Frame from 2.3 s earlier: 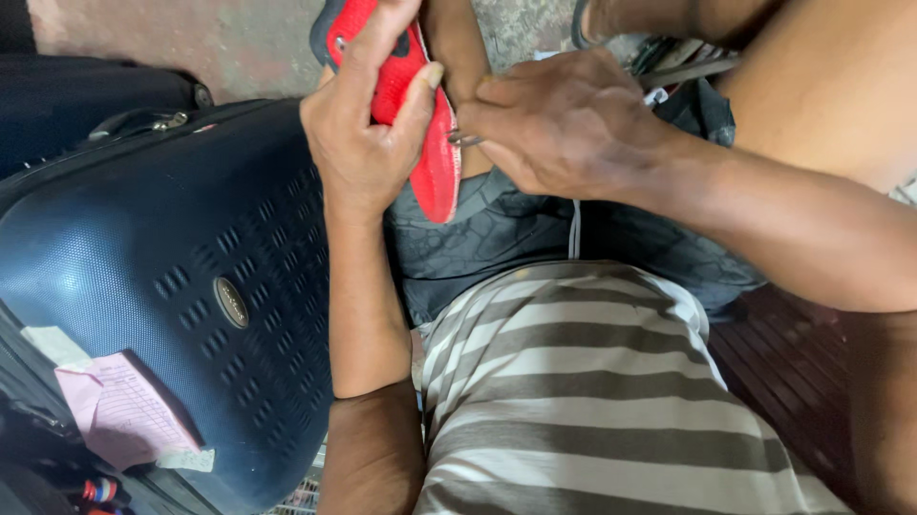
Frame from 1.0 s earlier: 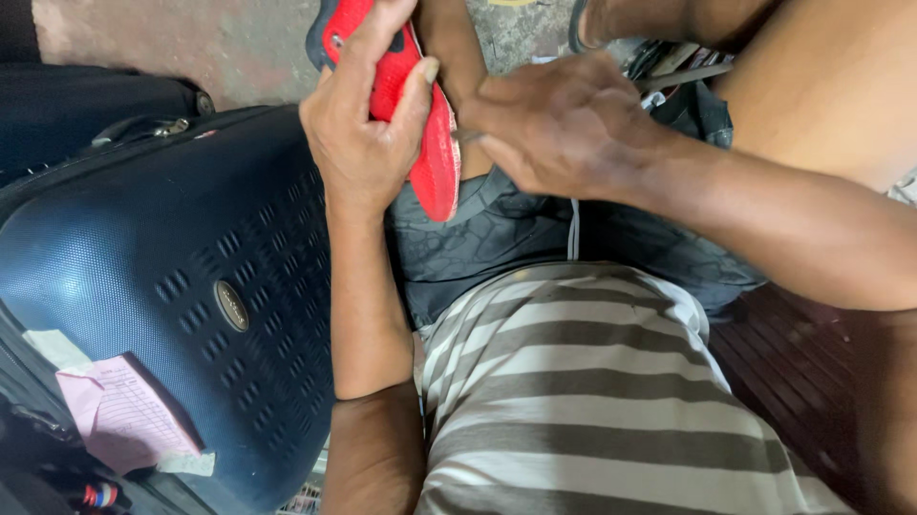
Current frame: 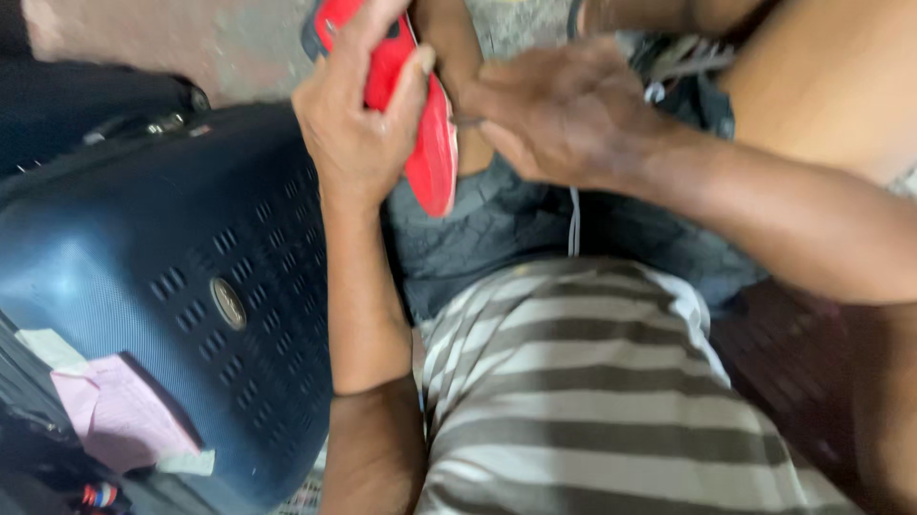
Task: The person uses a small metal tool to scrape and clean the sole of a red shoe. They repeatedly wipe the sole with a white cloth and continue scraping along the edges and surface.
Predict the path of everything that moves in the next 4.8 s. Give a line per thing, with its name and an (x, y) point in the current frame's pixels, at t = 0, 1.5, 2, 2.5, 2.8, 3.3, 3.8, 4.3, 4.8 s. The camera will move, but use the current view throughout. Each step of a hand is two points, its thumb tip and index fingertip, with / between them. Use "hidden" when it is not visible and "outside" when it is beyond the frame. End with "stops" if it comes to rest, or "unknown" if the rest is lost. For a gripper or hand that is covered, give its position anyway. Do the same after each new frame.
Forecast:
red sneaker: (396, 83) (389, 77) (364, 24) outside outside outside outside outside outside
small metal scraping tool: (467, 122) (464, 115) (651, 13) outside (729, 4) hidden hidden hidden hidden
small white cloth wad: (540, 60) (540, 60) (540, 60) (540, 60) (540, 60) (540, 60) outside outside outside
left hand: (423, 47)/(386, 2) (422, 38)/outside outside outside outside outside outside outside outside

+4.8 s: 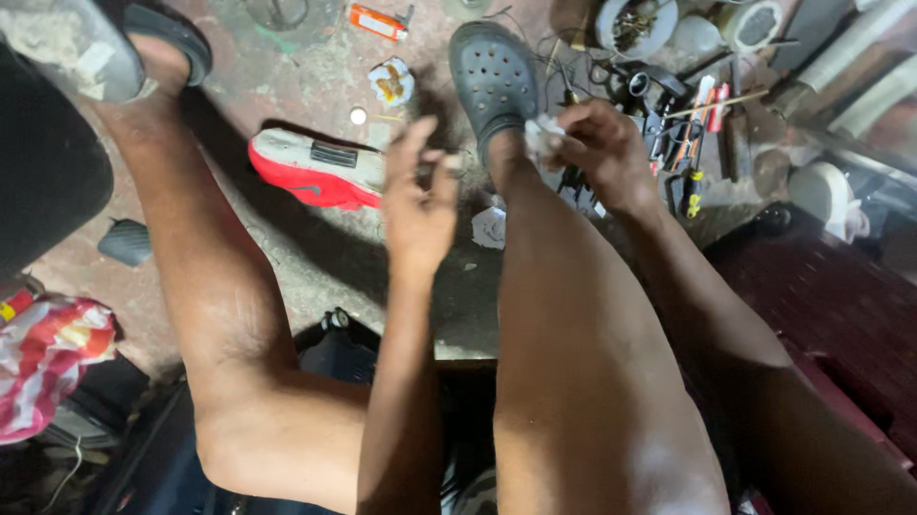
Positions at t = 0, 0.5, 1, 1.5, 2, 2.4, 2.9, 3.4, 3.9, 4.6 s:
small white cloth wad: (543, 136) (516, 136) (529, 132) (532, 127) (522, 131) (547, 78) (522, 12) (532, 21) (536, 17) (548, 36)
small clear glass bottle: (473, 2) (473, 2) (473, 2) (473, 2) (473, 2) (473, 2) (497, 18) (503, 32) (510, 37) (513, 28)
left hand: (446, 167)/(420, 132) (502, 137)/(504, 124) (520, 134)/(525, 120) (520, 136)/(525, 118) (506, 134)/(494, 103) (496, 51)/outside (494, 61)/outside (479, 87)/outside (480, 99)/(453, 12) (478, 93)/(453, 15)
right hand: (557, 143)/(563, 136) (520, 128)/(515, 123) (539, 120)/(533, 117) (537, 114)/(526, 103) (522, 121)/(516, 110) (542, 75)/(541, 67) (520, 6)/outside (532, 7)/(528, 6) (539, 13)/(539, 19) (548, 35)/(545, 30)

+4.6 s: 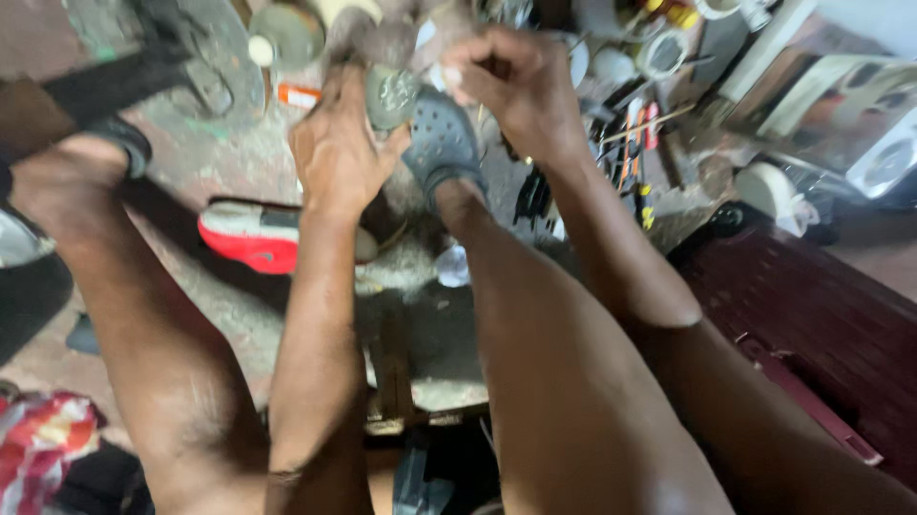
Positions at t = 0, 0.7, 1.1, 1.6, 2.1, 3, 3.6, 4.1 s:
red sneaker: (272, 236) (272, 236) (272, 236) (285, 278) (204, 455) outside (263, 504) outside
small white cloth wad: (449, 76) (539, 192) (556, 221) (613, 267) outside outside outside outside
small clear glass bottle: (390, 96) (400, 46) (416, 129) stops
left hand: (404, 131)/(358, 62) (396, 92)/(331, 35) (190, 228)/(195, 248) (228, 224)/(236, 232) (130, 401)/(143, 321) outside/(332, 472) (211, 457)/(172, 429) outside
right hand: (453, 70)/(448, 66) (538, 184)/(536, 184) (559, 204)/(551, 205) (615, 258)/(609, 254) outside outside outside outside

